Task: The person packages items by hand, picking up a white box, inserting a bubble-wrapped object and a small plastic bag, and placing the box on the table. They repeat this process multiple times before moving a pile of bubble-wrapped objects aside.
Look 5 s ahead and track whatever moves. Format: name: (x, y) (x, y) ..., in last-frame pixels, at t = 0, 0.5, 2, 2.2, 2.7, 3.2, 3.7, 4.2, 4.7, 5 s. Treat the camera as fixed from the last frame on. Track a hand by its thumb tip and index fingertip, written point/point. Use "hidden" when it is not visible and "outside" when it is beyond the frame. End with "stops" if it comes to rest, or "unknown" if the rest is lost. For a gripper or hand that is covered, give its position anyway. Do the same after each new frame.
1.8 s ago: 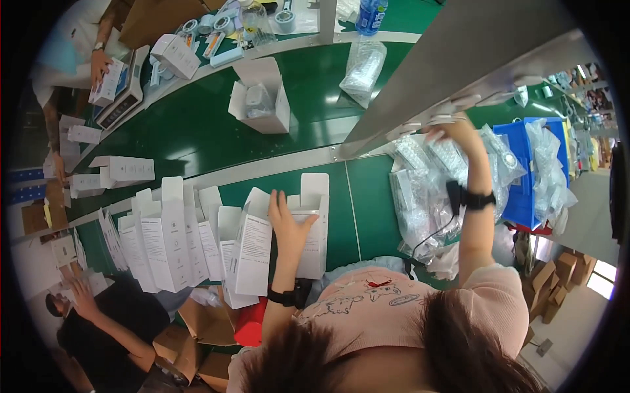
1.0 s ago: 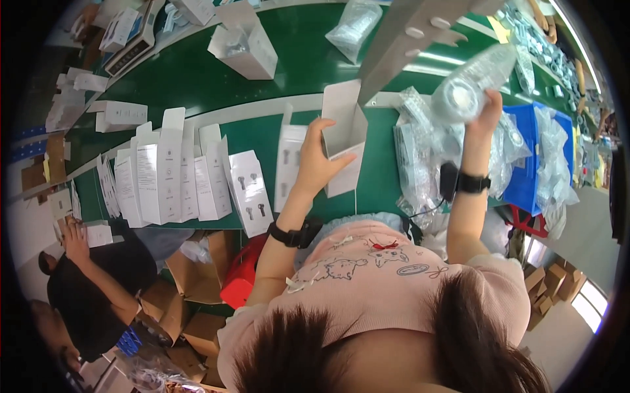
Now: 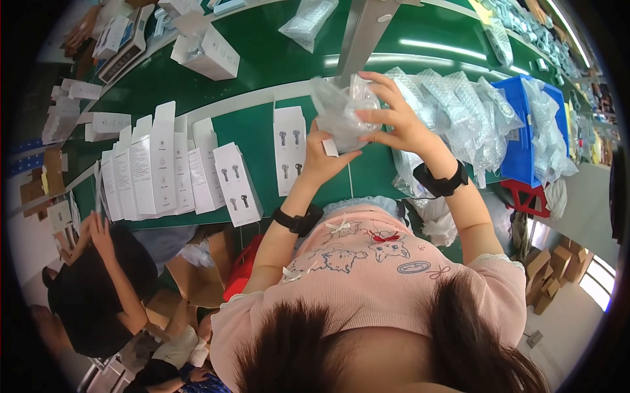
white carton box: (335, 142) (331, 143) (279, 161) (287, 153) (334, 117) (340, 114) (337, 116) (337, 110) (338, 117) (430, 42)
white carton box: (289, 149) (289, 149) (289, 149) (289, 149) (289, 149) (289, 149) (289, 149) (289, 149) (268, 171) (276, 164)
bubble-wrapped handheld fan: (345, 108) (337, 114) (282, 168) (289, 158) (335, 125) (340, 120) (337, 115) (337, 117) (336, 119) hidden
bubble-wrapped handheld fan: (308, 22) (308, 22) (256, 37) (267, 30) (490, 90) (475, 109) (475, 109) (475, 109) (475, 109) hidden
small plastic accessory bag: hidden hidden hidden hidden hidden hidden (449, 144) (337, 133) hidden hidden
left hand: (359, 154)/(333, 131) (353, 151)/(323, 129) (297, 175)/(264, 159) (304, 169)/(274, 152) (343, 147)/(319, 121) (341, 140)/(332, 128) (329, 116)/(320, 115) (328, 112)/(321, 112) (273, 151)/(253, 125) (290, 162)/(278, 128)
right hand: (363, 138)/(359, 118) (363, 135)/(352, 120) (292, 28)/(264, 19) (300, 35)/(291, 22) (486, 115)/(496, 104) (454, 161)/(463, 151) (455, 159)/(462, 147) (356, 143)/(341, 134) (355, 147)/(356, 91) (439, 72)/(433, 35)

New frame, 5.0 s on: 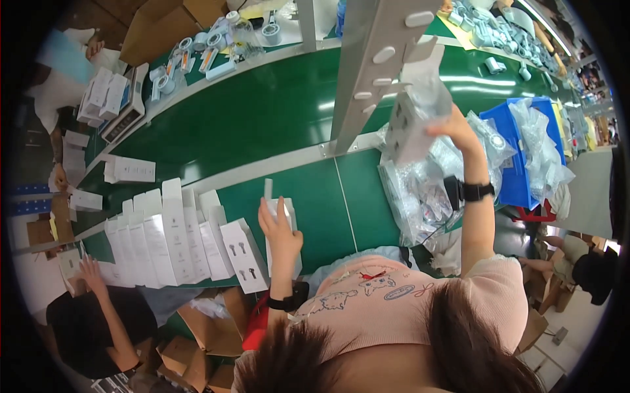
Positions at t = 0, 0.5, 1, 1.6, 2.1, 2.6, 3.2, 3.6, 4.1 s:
white carton box: (413, 116) (344, 95) (300, 87) stops
white carton box: (282, 231) (291, 220) (328, 170) (345, 218) (334, 210) (333, 242) (317, 247) (261, 167) (234, 219)
white carton box: (244, 255) (244, 255) (244, 255) (244, 255) (244, 255) (244, 255) (244, 255) (249, 252) (265, 219)
bubble-wrapped handheld fan: (420, 75) (409, 67) (400, 75) (340, 159) (312, 185) (315, 197) (317, 184) (271, 125) (236, 120)
small plastic accessory bag: hidden hidden hidden hidden (444, 209) (441, 195) (334, 196) (289, 143) hidden
left hand: (296, 228)/(281, 199) (296, 219)/(275, 191) (334, 195)/(312, 178) (353, 203)/(319, 199) (327, 218)/(294, 210) (318, 214)/(299, 197) (311, 206)/(309, 194) (250, 227)/(224, 216) (276, 227)/(249, 201)
right hand: (426, 133)/(418, 89) (366, 77)/(371, 51) (394, 69)/(403, 36) (334, 181)/(359, 156) (446, 209)/(452, 204) (451, 203)/(459, 191) (341, 215)/(331, 184) (282, 160)/(291, 120) (380, 164)/(377, 155)

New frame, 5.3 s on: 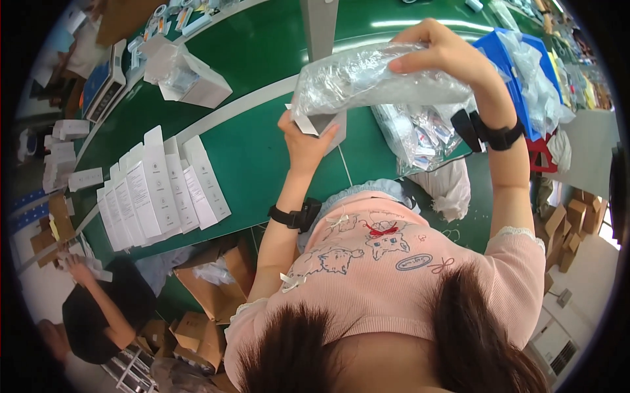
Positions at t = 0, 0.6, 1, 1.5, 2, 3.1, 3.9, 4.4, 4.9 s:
white carton box: (323, 123) (339, 126) (303, 130) (333, 143) (312, 141) (214, 38) (147, 101) stops
white carton box: (207, 187) (207, 187) (207, 187) (207, 187) (207, 187) (290, 169) (306, 122) (281, 138) (305, 132)
bubble-wrapped handheld fan: (374, 79) (340, 119) (274, 129) (328, 138) (315, 129) (213, 51) hidden hidden hidden
bubble-wrapped handheld fan: hidden hidden (394, 115) (394, 115) (394, 115) (394, 115) (383, 104) (298, 106) (316, 109)
small plastic accessory bag: hidden hidden hidden (419, 170) (309, 163) hidden hidden hidden hidden
left hand: (339, 128)/(301, 110) (345, 133)/(309, 115) (312, 152)/(265, 142) (335, 162)/(302, 135) (302, 130)/(298, 130) (291, 167)/(266, 139) (322, 142)/(286, 115) (304, 137)/(260, 140) (339, 148)/(301, 140)
right hand: (404, 72)/(399, 61) (322, 114)/(321, 86) (441, 107)/(444, 91) (434, 180)/(428, 163) (330, 152)/(319, 144) (229, 78)/(236, 33) (376, 81)/(392, 52) (305, 111)/(317, 85) (326, 141)/(317, 120)

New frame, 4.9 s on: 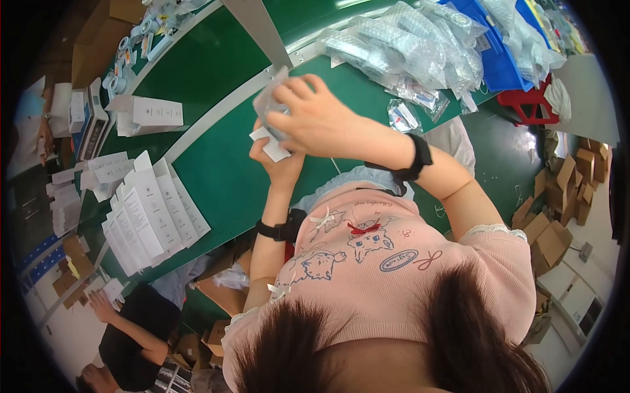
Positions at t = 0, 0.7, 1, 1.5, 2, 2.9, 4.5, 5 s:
white carton box: (274, 128) (266, 115) (255, 118) (262, 115) (257, 123) (108, 147) stops
white carton box: (153, 206) (153, 206) (153, 206) (153, 206) (153, 204) (273, 170) (281, 102) (267, 114)
bubble-wrapped handheld fan: (273, 103) (277, 119) (257, 113) (261, 114) (261, 121) (166, 67) hidden hidden
bubble-wrapped handheld fan: hidden (353, 52) (353, 52) (353, 52) (353, 52) (353, 52) (288, 111) (279, 117)
small plastic accessory bag: (403, 116) (368, 106) (270, 122) (270, 130) (268, 131) hidden hidden hidden
small plastic accessory bag: (423, 98) (423, 98) (423, 98) (423, 98) (423, 98) (423, 98) (423, 98) (388, 88)
left hand: (312, 136)/(269, 137) (280, 135)/(268, 125) (257, 125)/(251, 128) (259, 126)/(253, 131) (163, 212)/(130, 206) (272, 160)/(254, 140) (308, 125)/(272, 125) (275, 125)/(265, 125)
right hand: (290, 132)/(274, 114) (370, 108)/(365, 79) (281, 115)/(272, 87) (287, 130)/(277, 120) (282, 139)/(260, 83) (327, 83)/(319, 66) (417, 102)/(420, 91) (401, 83)/(401, 79)

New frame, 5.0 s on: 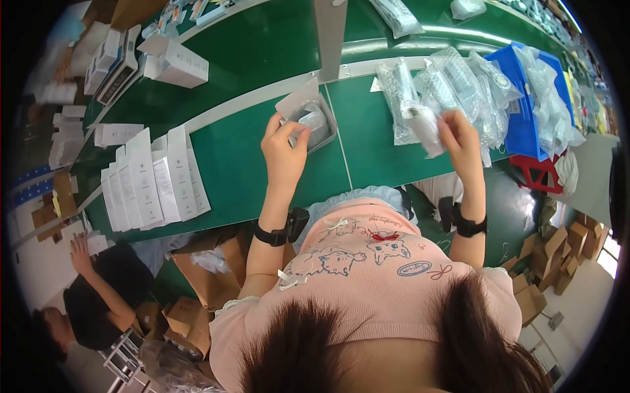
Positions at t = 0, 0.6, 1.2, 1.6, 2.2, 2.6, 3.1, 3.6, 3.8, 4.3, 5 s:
white carton box: (308, 118) (277, 127) (263, 122) (215, 24) (134, 77) stops
white carton box: (175, 182) (175, 182) (189, 172) (263, 161) (278, 151) (300, 98) (298, 138) (301, 118) (302, 112) (296, 117) (249, 100)
bubble-wrapped handheld fan: (312, 122) (311, 125) (309, 128) (246, 33) (229, 50) hidden hidden hidden hidden hidden hidden
bubble-wrapped handheld fan: (396, 16) (396, 16) (396, 16) (396, 16) (340, 15) (397, 38) (285, 86) (307, 126) (307, 124) (306, 112) (289, 108)
small plastic accessory bag: (425, 130) (295, 132) hidden hidden hidden hidden hidden hidden hidden hidden hidden
small plastic accessory bag: hidden hidden hidden hidden hidden hidden hidden hidden hidden (340, 108) (295, 119)
left hand: (309, 130)/(300, 127) (289, 125)/(289, 125) (197, 156)/(173, 140) (280, 160)/(264, 132) (284, 147)/(263, 125) (320, 132)/(289, 104) (328, 136)/(284, 129) (321, 145)/(281, 135) (316, 141)/(281, 124) (293, 124)/(286, 119) (212, 179)/(193, 158)
right hand: (438, 128)/(438, 124) (315, 146)/(305, 138) (313, 153)/(308, 90) (240, 56)/(261, 8) (332, 12)/outside (412, 25)/(418, 14) (309, 111)/(308, 84) (443, 134)/(435, 118) (443, 130)/(435, 117) (369, 97)/(358, 91) (297, 127)/(294, 76)

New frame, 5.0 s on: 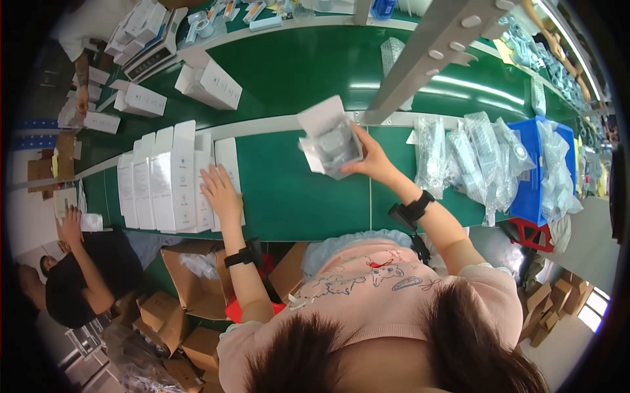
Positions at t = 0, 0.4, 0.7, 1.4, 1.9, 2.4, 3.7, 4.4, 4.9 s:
white carton box: (331, 140) (281, 36) (277, 41) stops
white carton box: (207, 192) (305, 190) (309, 193) (327, 172) (323, 152) (363, 143) (359, 160) (353, 162) (345, 155)
bubble-wrapped handheld fan: (335, 143) (283, 51) (281, 62) hidden hidden hidden hidden hidden hidden
bubble-wrapped handheld fan: (393, 61) (393, 61) (393, 61) (457, 123) (451, 180) (451, 180) (450, 164) (415, 182) (415, 182)
bubble-wrapped handheld fan: (431, 51) (431, 51) (431, 51) (431, 51) (386, 49) (464, 94) (374, 170) (365, 176) hidden
bubble-wrapped handheld fan: (430, 155) (430, 155) (430, 155) (430, 155) (430, 155) (430, 155) (436, 156) (411, 150) (411, 150)
small plastic accessory bag: hidden hidden hidden hidden hidden hidden hidden (436, 180) (351, 177)
left hand: (234, 191)/(220, 166) (310, 198)/(302, 168) (310, 181)/(292, 154) (324, 171)/(306, 142) (328, 168)/(302, 138) (369, 171)/(344, 147) (365, 181)/(337, 171) (351, 181)/(335, 165) (333, 162)/(326, 159)
right hand: (342, 166)/(349, 115) (288, 71)/(315, 34) (395, 150)/(385, 147) (452, 125)/(461, 90) (409, 50)/(404, 43) (468, 98)/(482, 79) (429, 177)/(443, 162) (441, 174)/(442, 168) (365, 170)/(367, 163)

